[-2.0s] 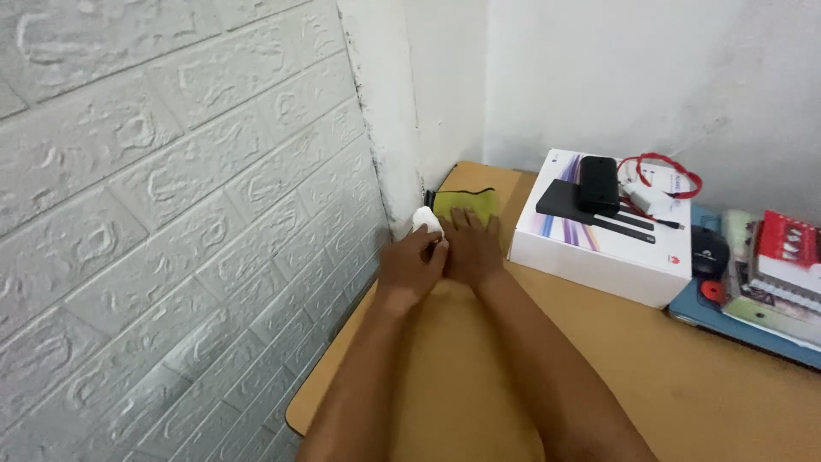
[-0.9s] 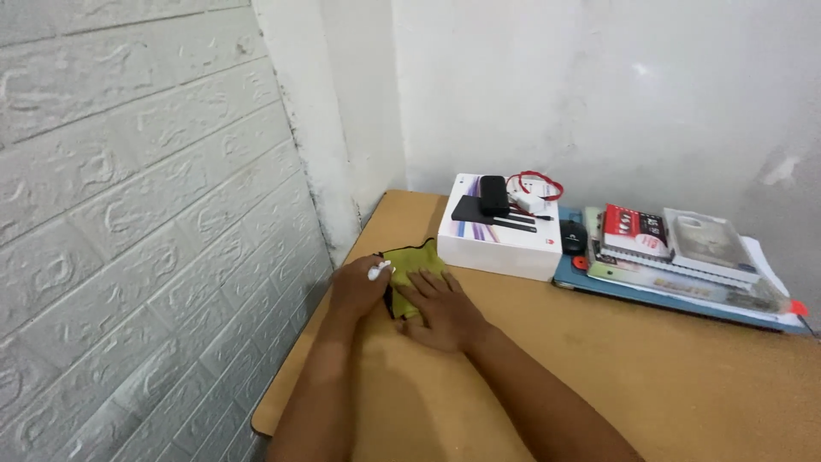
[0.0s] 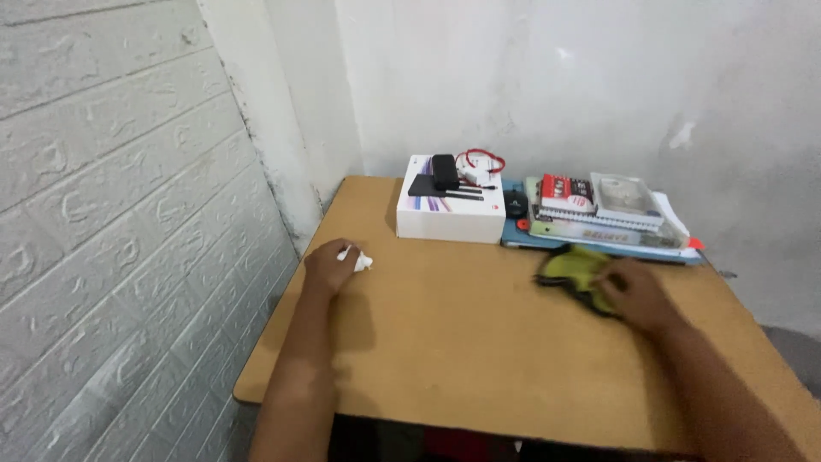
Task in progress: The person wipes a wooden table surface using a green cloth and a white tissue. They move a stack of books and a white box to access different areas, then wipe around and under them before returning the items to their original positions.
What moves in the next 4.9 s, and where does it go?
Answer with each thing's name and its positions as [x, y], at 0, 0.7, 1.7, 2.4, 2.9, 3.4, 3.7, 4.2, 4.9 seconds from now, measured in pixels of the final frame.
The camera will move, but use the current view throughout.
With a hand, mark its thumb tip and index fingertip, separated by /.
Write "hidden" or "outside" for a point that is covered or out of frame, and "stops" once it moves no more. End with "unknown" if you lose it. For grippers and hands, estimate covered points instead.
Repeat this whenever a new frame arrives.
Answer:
green cloth with black trim: [581, 278] [691, 330] [437, 298] [384, 277] [405, 285] [466, 294] stops
crumpled white tissue: [357, 259] [362, 259] hidden [365, 229] [395, 235] [447, 254] [430, 252] [417, 254] [413, 264]
left hand: [357, 247]/[357, 252] [362, 249]/[367, 255] [436, 277]/[431, 254] [374, 252]/[367, 231] [403, 267]/[401, 240] [458, 292]/[460, 265] [448, 285]/[439, 263] [432, 278]/[424, 265] [414, 267]/[415, 258]
right hand: [598, 281]/[597, 276] [649, 370]/[677, 333] [428, 351]/[425, 302] [375, 263]/[373, 242] [402, 284]/[391, 256] [464, 299]/[450, 265] [463, 299]/[455, 270] [459, 315]/[448, 289] [459, 320]/[436, 293]

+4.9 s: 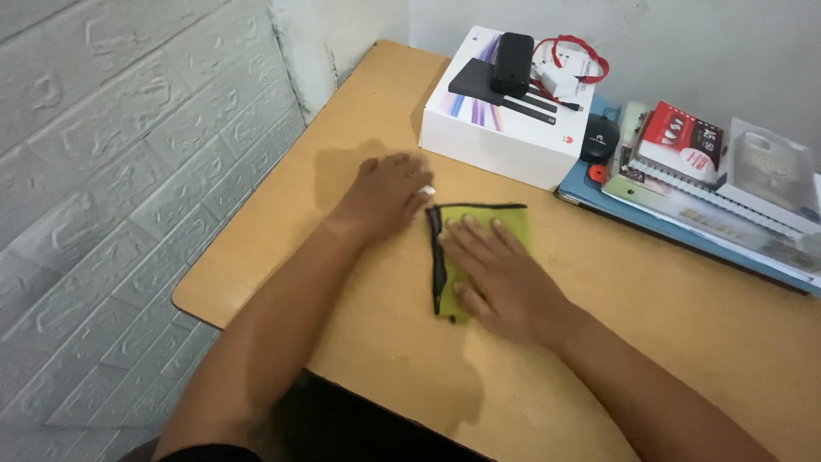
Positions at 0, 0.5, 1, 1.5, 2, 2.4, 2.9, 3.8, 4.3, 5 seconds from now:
green cloth with black trim: [480, 258] [486, 250] [478, 271] [497, 252] [505, 246] [458, 305] [502, 266] [451, 289] [489, 262] [476, 283]
crumpled white tissue: [426, 190] [430, 220] [384, 177] [378, 167] [447, 204] [349, 146] [434, 206] [437, 200] [371, 169] [345, 157]
left hand: [425, 195]/[432, 181] [439, 225]/[445, 215] [382, 187]/[381, 186] [378, 179]/[383, 176] [435, 221]/[443, 218] [346, 163]/[352, 158] [425, 220]/[435, 214] [433, 213]/[438, 205] [377, 174]/[374, 181] [334, 163]/[337, 180]
right hand: [457, 287]/[441, 242] [458, 274]/[447, 233] [447, 308]/[437, 264] [467, 276]/[463, 237] [471, 271]/[477, 218] [432, 341]/[419, 283] [472, 289]/[472, 244] [436, 329]/[420, 272] [458, 288]/[457, 239] [448, 318]/[439, 268]

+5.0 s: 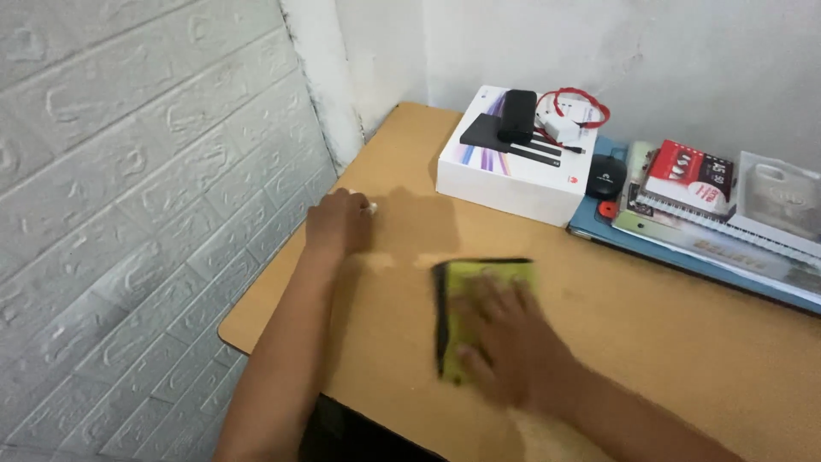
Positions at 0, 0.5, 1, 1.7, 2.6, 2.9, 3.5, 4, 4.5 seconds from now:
green cloth with black trim: [486, 318] [521, 275] [469, 311] [467, 311] [524, 297] [489, 335] [500, 333] [514, 296] [490, 313]
crumpled white tissue: [367, 205] [428, 247] [412, 217] [393, 211] [422, 226] [438, 263] [439, 244] [410, 231] [434, 238]
left hand: [357, 212]/[360, 226] [435, 247]/[430, 256] [413, 225]/[402, 241] [391, 213]/[388, 230] [430, 232]/[430, 238] [446, 278]/[441, 273] [450, 245]/[436, 257] [417, 232]/[388, 236] [441, 244]/[446, 245]
right hand: [460, 352]/[451, 304] [489, 294]/[493, 251] [454, 347]/[439, 296] [453, 346]/[438, 296] [480, 313]/[501, 276] [450, 369]/[452, 307] [457, 363]/[475, 301] [474, 313]/[491, 266] [460, 341]/[456, 282]

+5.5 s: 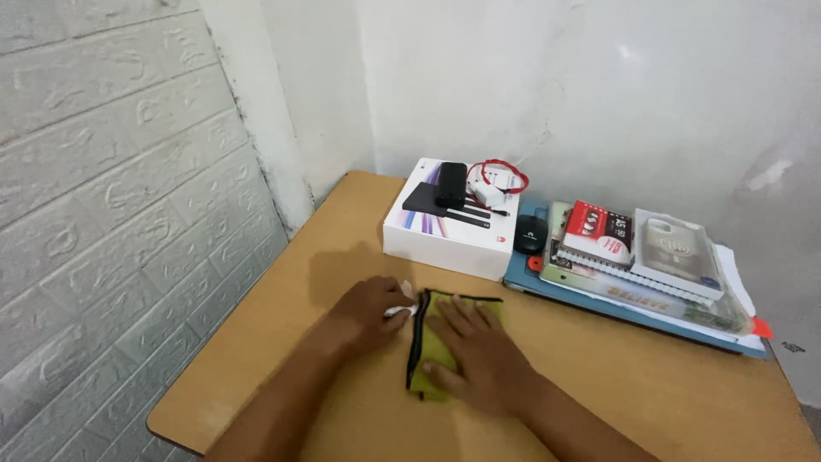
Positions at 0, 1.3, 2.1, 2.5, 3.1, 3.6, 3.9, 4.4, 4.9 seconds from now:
green cloth with black trim: [454, 344] [458, 342] [543, 352] [543, 352] [541, 352] [541, 351] [536, 354] [499, 383] [552, 392]
left hand: [405, 313]/[414, 305] [407, 329]/[409, 322] [399, 317]/[404, 308] stops
right hand: [425, 366]/[425, 318] [430, 362]/[431, 320] [513, 365]/[513, 324] [512, 366]/[515, 329] [515, 365]/[515, 328] [516, 368]/[515, 328] [507, 373]/[514, 333] [476, 410]/[468, 359] [512, 408]/[529, 368]

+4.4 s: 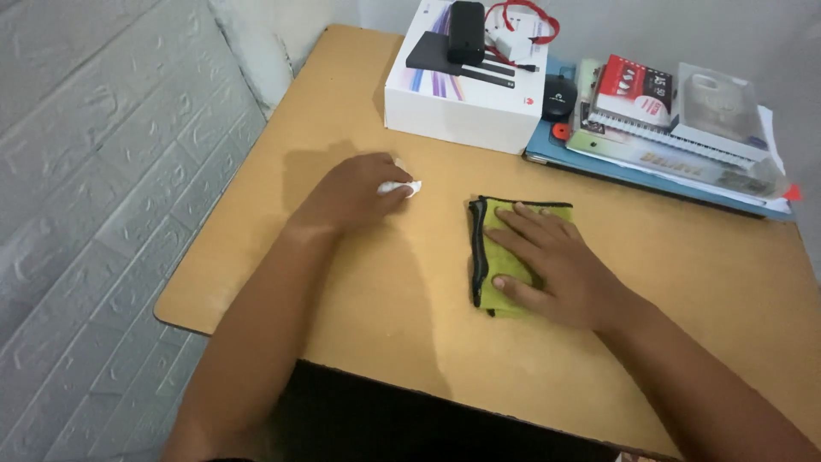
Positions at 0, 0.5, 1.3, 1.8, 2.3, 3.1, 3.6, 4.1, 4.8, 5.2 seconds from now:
green cloth with black trim: [521, 254] [570, 261] [523, 257] [546, 231] [542, 230] [558, 222] [527, 246] [541, 266] [555, 263] [528, 234]
right hand: [497, 280]/[487, 233] [528, 278]/[545, 240] [494, 284]/[488, 239] [517, 250]/[513, 213] [513, 245]/[510, 208] [527, 238]/[531, 202] [501, 269]/[495, 226] [504, 291]/[510, 250] [513, 282]/[525, 246] [507, 256]/[501, 218]

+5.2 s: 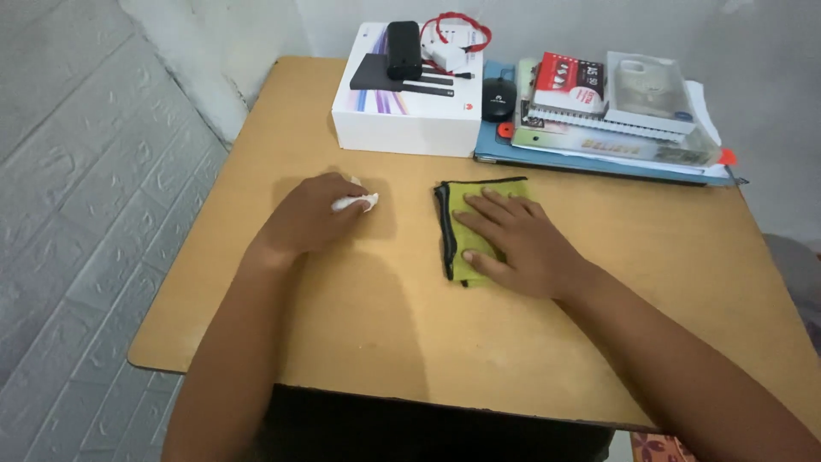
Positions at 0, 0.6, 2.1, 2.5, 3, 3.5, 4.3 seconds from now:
green cloth with black trim: [485, 230] [475, 251] [520, 216] [507, 262] [512, 215] [489, 253] [480, 247]
crumpled white tissue: [358, 200] [360, 195] [326, 186] [372, 215] [349, 192] [351, 198] [317, 185]
left hand: [367, 205]/[372, 200] [365, 203]/[372, 196] [337, 189]/[338, 183] [385, 221]/[382, 214] [361, 192]/[358, 187] [365, 197]/[365, 199] [330, 187]/[325, 186]
right hand: [467, 254]/[458, 218] [461, 277]/[446, 242] [488, 231]/[490, 201] [469, 282]/[479, 250] [486, 233]/[481, 203] [466, 280]/[458, 239] [462, 271]/[449, 237]

